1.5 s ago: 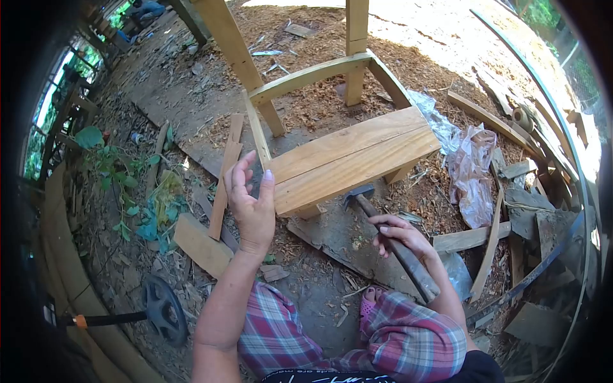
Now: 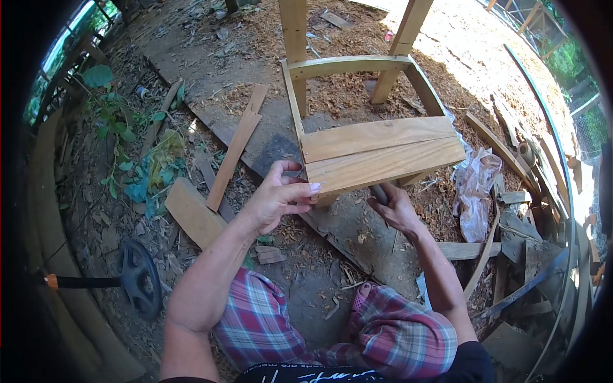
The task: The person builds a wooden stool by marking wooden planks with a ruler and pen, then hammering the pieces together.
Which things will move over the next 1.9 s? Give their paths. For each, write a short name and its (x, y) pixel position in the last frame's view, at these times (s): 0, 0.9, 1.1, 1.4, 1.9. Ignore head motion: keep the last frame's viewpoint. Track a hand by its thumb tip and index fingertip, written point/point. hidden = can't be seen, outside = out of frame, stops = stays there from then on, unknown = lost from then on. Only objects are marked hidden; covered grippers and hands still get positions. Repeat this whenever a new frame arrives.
hammer with a dark wooden handle: (378, 192) (379, 203) stops
left hand: (316, 186)/(301, 168) (317, 196)/(295, 175) (319, 200)/(296, 178) (319, 199)/(298, 178) (318, 202)/(299, 184)
right hand: (370, 206)/(373, 196) (378, 216)/(381, 207) stops

